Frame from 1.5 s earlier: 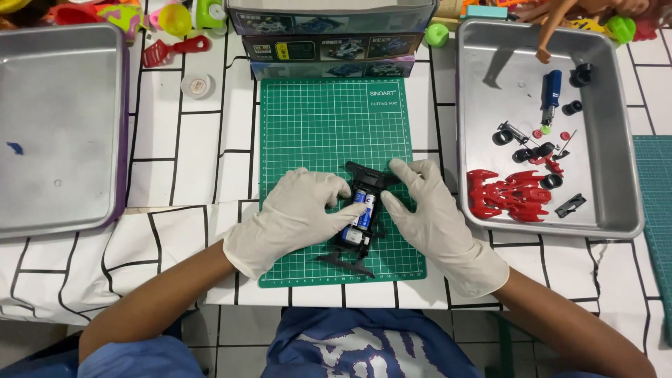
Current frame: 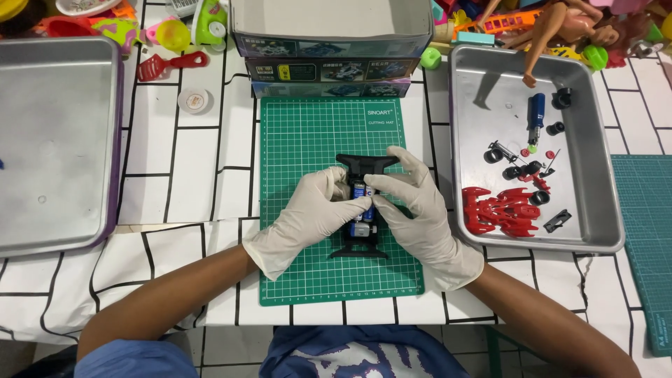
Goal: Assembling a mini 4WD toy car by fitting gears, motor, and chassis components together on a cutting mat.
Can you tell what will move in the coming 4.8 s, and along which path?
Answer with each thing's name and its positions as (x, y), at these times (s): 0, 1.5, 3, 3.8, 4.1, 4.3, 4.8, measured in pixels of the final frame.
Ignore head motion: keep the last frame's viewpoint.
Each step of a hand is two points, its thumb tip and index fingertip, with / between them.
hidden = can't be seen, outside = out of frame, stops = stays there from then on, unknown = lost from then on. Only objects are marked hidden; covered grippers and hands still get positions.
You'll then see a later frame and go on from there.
right hand: (378, 194)/(372, 176) (398, 184)/(370, 179) (396, 186)/(368, 181) (397, 182)/(369, 179) (397, 183)/(370, 179) (395, 185)/(367, 181) (378, 193)/(371, 173)

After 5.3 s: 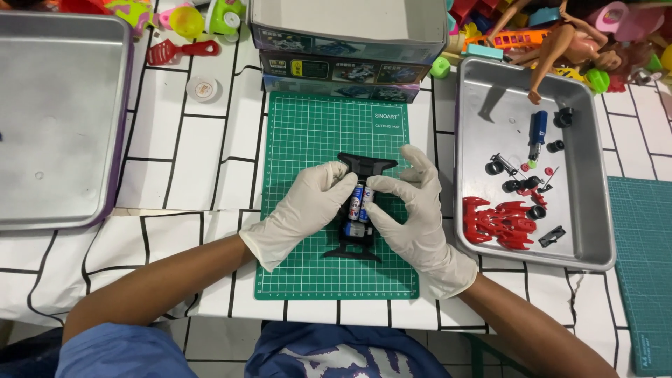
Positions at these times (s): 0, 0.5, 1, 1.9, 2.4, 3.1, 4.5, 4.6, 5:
pair of blue and white AA batteries: (360, 203) (358, 203) (357, 207) (355, 210) (395, 195) (472, 158) (483, 160) stops
left hand: (358, 178)/(355, 188) (357, 172)/(351, 185) (353, 175)/(349, 191) (353, 175)/(345, 189) (354, 174)/(355, 178) (352, 176)/(349, 175) (348, 178)/(350, 182) (344, 176)/(348, 182) (339, 177)/(340, 178)
right hand: (367, 201)/(370, 179) (360, 209)/(360, 191) (363, 209)/(363, 199) (361, 204)/(353, 193) (399, 197)/(405, 184) (482, 161)/(491, 149) (374, 206)/(363, 178) (397, 201)/(388, 171) (528, 185)/(519, 165)

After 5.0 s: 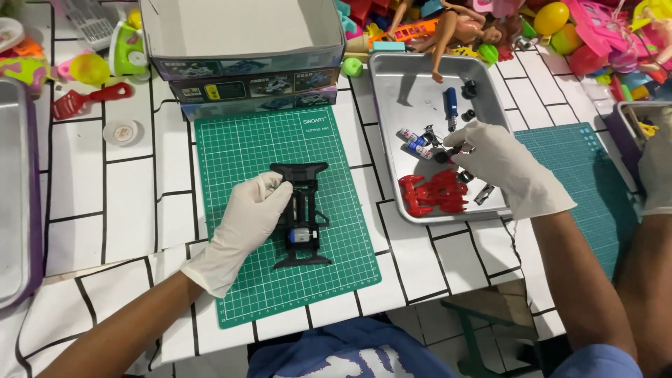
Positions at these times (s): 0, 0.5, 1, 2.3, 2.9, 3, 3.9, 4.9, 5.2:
black wheel on metal axle: (456, 150) (464, 140) (457, 154) (461, 155) (481, 157) (481, 158) hidden hidden hidden
left hand: (286, 191)/(288, 192) (286, 183)/(267, 204) (285, 184)/(270, 203) (286, 186)/(285, 198) (290, 187)/(291, 199) (289, 187)/(289, 198) (286, 192)/(286, 188) (290, 191)/(292, 188) (296, 195)/(298, 189)
right hand: (457, 158)/(446, 142) (466, 147)/(460, 136) (455, 163)/(445, 161) (463, 163)/(452, 151) (476, 163)/(480, 152) (476, 164)/(479, 155) (446, 147)/(442, 138) (449, 134)/(447, 123) (435, 128)/(441, 107)

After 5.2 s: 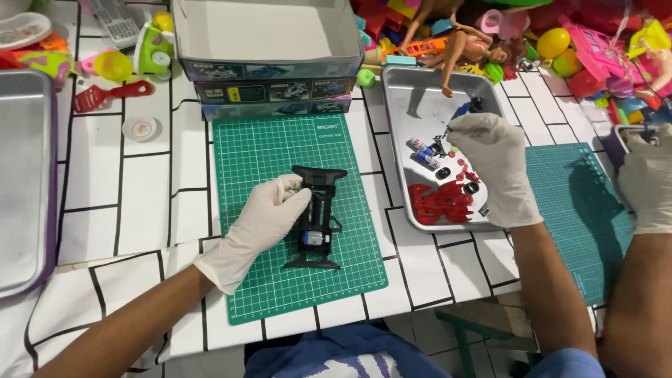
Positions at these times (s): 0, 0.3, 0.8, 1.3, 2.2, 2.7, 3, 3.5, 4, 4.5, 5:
left hand: (306, 196)/(308, 191) (305, 193)/(310, 192) (311, 194)/(318, 193) (314, 193)/(319, 188) (316, 196)/(320, 193) (312, 197)/(315, 195) (311, 201)/(312, 199) (310, 193)/(310, 193) (312, 197)/(313, 193) (326, 196)/(329, 193) (304, 191)/(303, 187)
right hand: (443, 138)/(451, 119) (382, 169)/(380, 158) (335, 194)/(330, 176) (338, 196)/(334, 181) (337, 207)/(340, 172) (330, 200)/(321, 174) (331, 205)/(322, 181) (328, 206)/(342, 160) (327, 205)/(335, 164) (320, 207)/(329, 173) (356, 173)/(366, 144)

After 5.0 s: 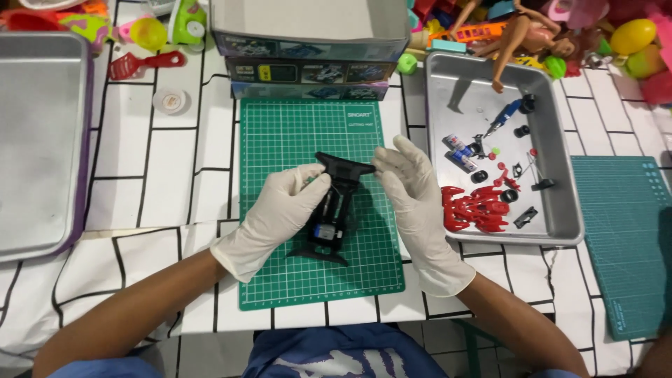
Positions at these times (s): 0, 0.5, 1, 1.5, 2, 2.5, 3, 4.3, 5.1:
flat black plastic cover piece: (526, 217) (526, 217) (526, 217) (526, 217) (526, 217) (526, 217) (526, 219) (386, 184) (393, 192)
left hand: (325, 183)/(325, 177) (315, 179)/(321, 176) (316, 177)/(318, 175) (316, 173)/(289, 193) (318, 175)/(289, 192) (319, 175)/(290, 192) (320, 174)/(294, 192) (320, 178)/(313, 203) (321, 181)/(325, 188)
right hand: (382, 172)/(396, 140) (513, 139)/(505, 121) (513, 164)/(506, 149) (505, 152)/(492, 146) (498, 149)/(495, 139) (539, 204)/(535, 195) (537, 219)/(523, 217) (394, 212)/(386, 195) (402, 200)/(396, 183)

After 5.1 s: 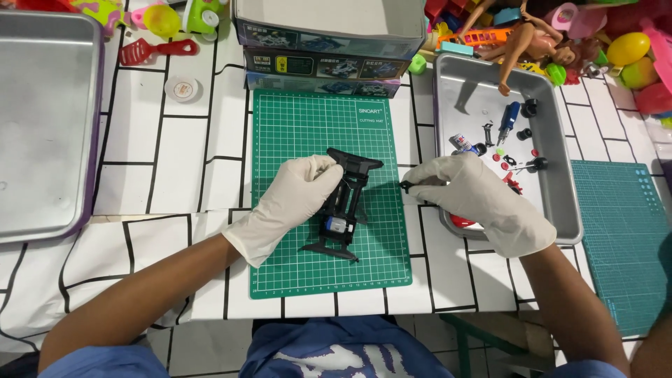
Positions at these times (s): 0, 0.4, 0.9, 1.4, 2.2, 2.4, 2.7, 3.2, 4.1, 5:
flat black plastic cover piece: (406, 186) (393, 175) (377, 169) (355, 176) (361, 174) (361, 175) (360, 177) stops
left hand: (334, 173)/(338, 181) (343, 178)/(343, 177) (344, 178)/(344, 176) (339, 179)/(345, 174) (337, 175)/(338, 182) (340, 174)/(339, 182) (340, 173)/(341, 181) (346, 174)/(344, 178) (339, 179)/(337, 193) (346, 181)/(348, 199)
right hand: (414, 195)/(408, 178) (393, 189)/(398, 179) (374, 184)/(381, 162) (366, 189)/(363, 174) (370, 183)/(372, 175) (373, 181)/(380, 168) (372, 184)/(372, 168) (374, 180)/(377, 177) (367, 189)/(364, 190) (374, 182)/(374, 196)

